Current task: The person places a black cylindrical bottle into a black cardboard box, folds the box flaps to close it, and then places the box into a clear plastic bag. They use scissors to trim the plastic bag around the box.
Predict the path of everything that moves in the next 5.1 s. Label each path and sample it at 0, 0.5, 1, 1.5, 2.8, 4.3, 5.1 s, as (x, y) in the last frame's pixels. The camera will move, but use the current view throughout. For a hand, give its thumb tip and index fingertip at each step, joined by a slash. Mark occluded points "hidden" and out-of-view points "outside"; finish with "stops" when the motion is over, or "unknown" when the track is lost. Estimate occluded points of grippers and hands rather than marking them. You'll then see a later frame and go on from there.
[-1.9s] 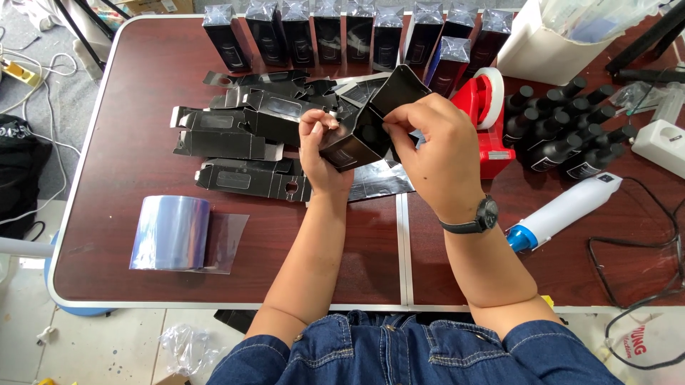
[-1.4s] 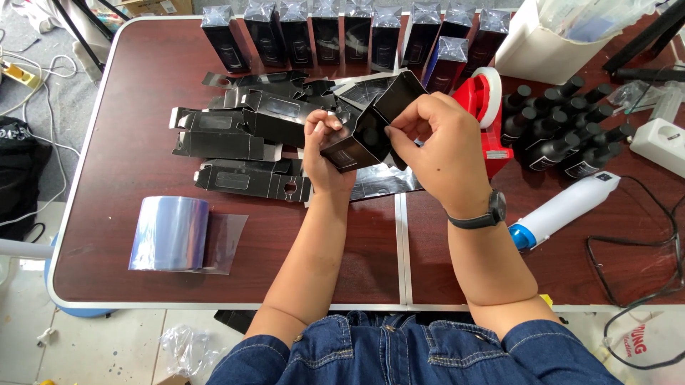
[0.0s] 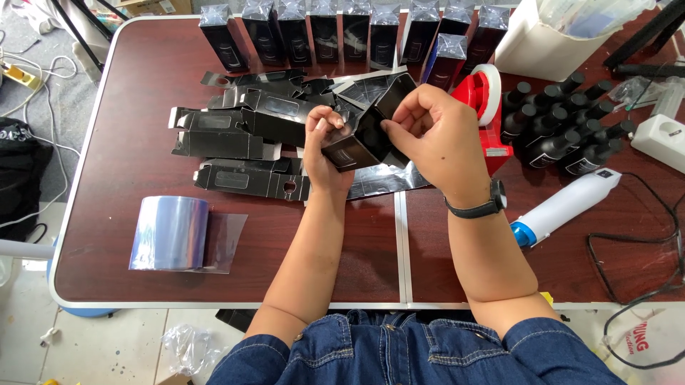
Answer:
black cardboard box: (360, 132) (346, 126) (357, 111) (361, 119) (369, 136) (366, 140) (366, 143)
left hand: (320, 123)/(325, 111) (329, 122)/(323, 150) (327, 113)/(339, 102) (339, 114)/(345, 109) (352, 121)/(361, 125) (363, 123)/(362, 125) (355, 124)/(358, 124)
right hand: (387, 125)/(396, 121) (390, 125)/(371, 129) (351, 134)/(383, 90) (363, 131)/(381, 92) (391, 148)/(394, 106) (374, 114)/(379, 105) (379, 140)/(379, 129)

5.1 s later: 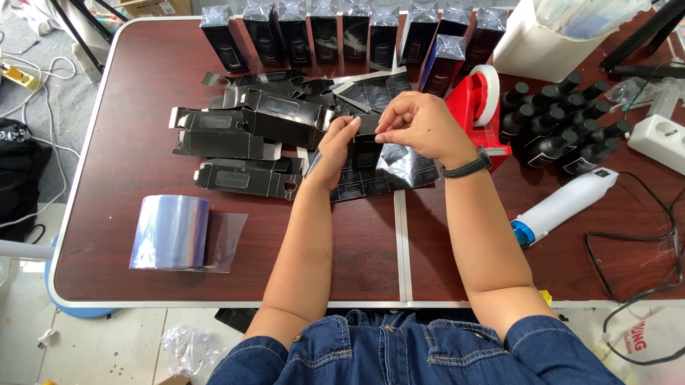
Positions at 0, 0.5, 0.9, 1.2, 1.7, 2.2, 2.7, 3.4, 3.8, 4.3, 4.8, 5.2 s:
black cardboard box: (365, 142) (364, 143) (365, 142) (365, 142) (364, 144) (400, 145) (415, 154) stops
roll of bluish clear plastic film: (170, 231) (170, 231) (170, 231) (170, 231) (170, 231) (170, 231) (170, 231) (170, 231) (173, 235) (185, 233) (248, 169) (303, 122)
scissors with pink and black handles: (360, 106) (360, 106) (360, 106) (360, 106) (360, 106) (360, 106) (360, 106) (360, 106) (360, 106) (360, 106) (360, 106) (376, 118)
left hand: (354, 124)/(357, 124) (353, 124)/(356, 123) (360, 132)/(358, 124) (360, 136)/(358, 124) (364, 138)/(362, 123) (364, 121)/(363, 116) (373, 126)/(366, 114) (161, 237)/(155, 242) (204, 239)/(120, 253) (221, 249)/(143, 246) (277, 194)/(204, 169) (322, 156)/(262, 116)
right hand: (378, 139)/(378, 128) (379, 138)/(378, 128) (381, 142)/(376, 135) (381, 145)/(377, 141) (376, 149)/(375, 138) (389, 132)/(402, 112) (389, 129)/(413, 119) (284, 209)/(281, 182) (217, 237)/(207, 184) (212, 237)/(209, 199) (340, 123)/(339, 110) (383, 125)/(390, 113)

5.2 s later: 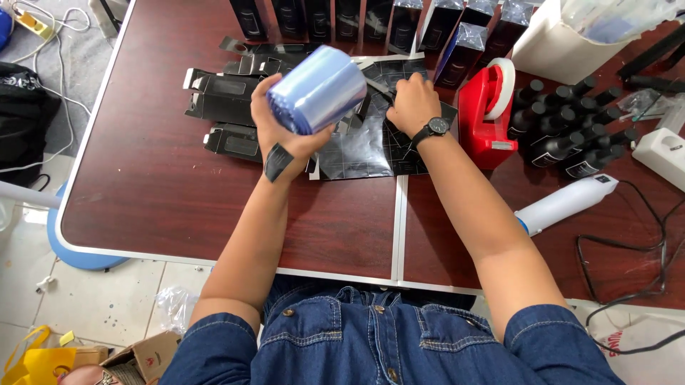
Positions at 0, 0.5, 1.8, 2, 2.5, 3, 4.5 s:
roll of bluish clear plastic film: (317, 91) (351, 60) (399, 67) (394, 66) (393, 69) (389, 72) (394, 68)
scissors with pink and black handles: (390, 95) (379, 140) (373, 160) (386, 168) stops
left hand: (332, 128)/(278, 80) (354, 96)/(319, 37) (407, 95)/(376, 15) (380, 81)/(363, 35) (362, 83)/(362, 66) (367, 113)/(366, 96) (338, 168)/(338, 164)
right hand: (394, 109)/(402, 97) (395, 142)/(390, 128) (383, 151)/(376, 155) (406, 105)/(410, 82) (404, 80)/(414, 47) (388, 86)/(402, 57) (394, 73)/(410, 46)

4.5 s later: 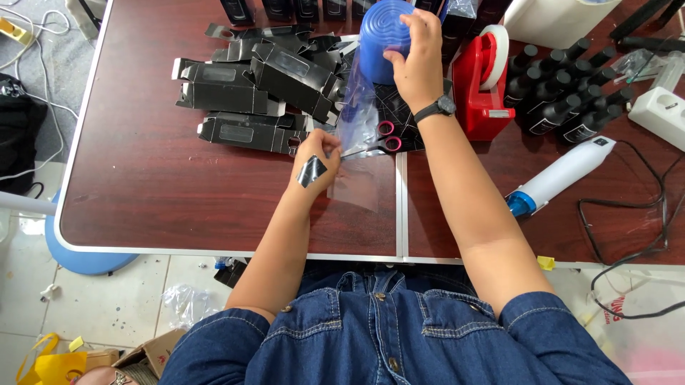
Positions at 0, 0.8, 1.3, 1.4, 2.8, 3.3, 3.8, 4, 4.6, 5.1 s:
black cardboard box: hidden hidden (435, 104) (435, 101) (388, 142) stops
scissors with pink and black handles: (371, 144) (371, 144) (371, 144) (371, 144) (371, 144) (371, 144) (371, 144) (371, 144) (407, 134) (467, 133)
left hand: (337, 149)/(337, 145) (355, 162)/(350, 158) (372, 144)/(369, 142) (376, 147)/(371, 144) (362, 129)/(360, 137) (374, 119)/(366, 134) (383, 131)/(364, 134) stops
right hand: (387, 48)/(402, 18) (392, 104)/(406, 58) (397, 123)/(438, 83) (396, 117)/(435, 83) (382, 137)/(393, 123) (393, 131)/(394, 134) (409, 142)/(409, 138) (406, 141)/(407, 138) (417, 134)/(420, 121) (485, 98)/(472, 91)

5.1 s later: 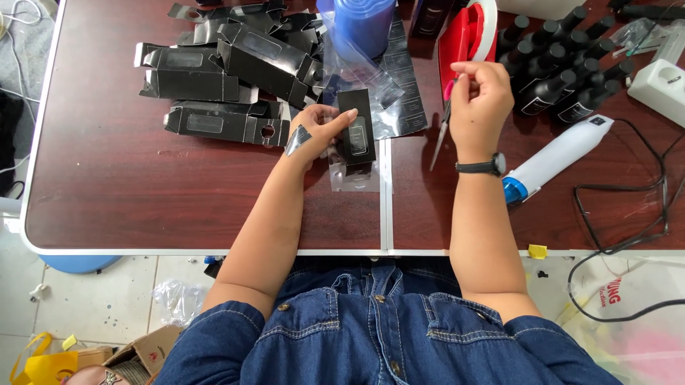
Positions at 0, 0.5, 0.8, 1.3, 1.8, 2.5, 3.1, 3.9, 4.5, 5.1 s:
black cardboard box: (356, 126) (353, 119) (350, 114) (359, 104) (354, 97) (362, 103) (364, 113) (358, 122) stops
scissors with pink and black handles: (445, 115) (412, 104) (426, 119) stops
left hand: (355, 111)/(340, 119) (349, 106)/(334, 104) (347, 100)/(336, 96) (334, 94)/(343, 82) (327, 98)/(341, 95) (329, 98)/(345, 102) (336, 103)/(347, 109) (323, 96)/(347, 108) (353, 122)/(360, 103) (352, 120)/(363, 105)
right hand: (468, 76)/(453, 69) (415, 85)/(409, 77) (383, 98)/(391, 83) (360, 124)/(372, 104) (363, 117)/(390, 75) (360, 115)/(383, 62) (362, 165)/(374, 70) (364, 177)/(363, 82) (372, 177)/(369, 77) (410, 85)/(370, 102)

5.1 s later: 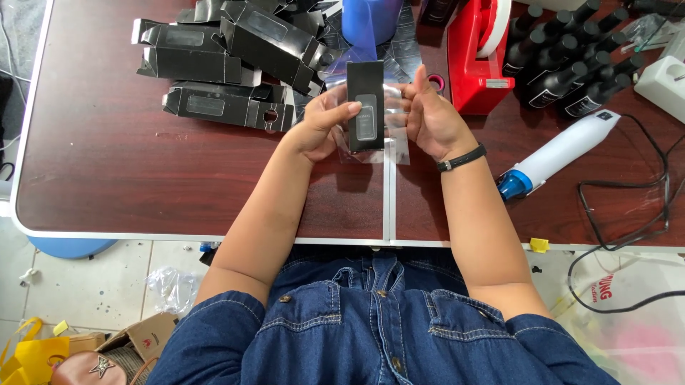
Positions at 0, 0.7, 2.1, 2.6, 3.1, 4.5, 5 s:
black cardboard box: (365, 106) (383, 121) (377, 132) (378, 131) (378, 131) (448, 26) (437, 20)
left hand: (360, 105)/(371, 91) (379, 120)/(374, 98) (348, 80)/(349, 86) (348, 80)/(349, 85) (347, 85)/(348, 86) (344, 83)/(345, 85) (342, 82)/(338, 88)
right hand: (423, 70)/(378, 88) (392, 100)/(400, 65) (374, 123)/(382, 89) (375, 123)/(384, 89) (375, 124)/(381, 88) (444, 34)/outside (439, 26)/outside

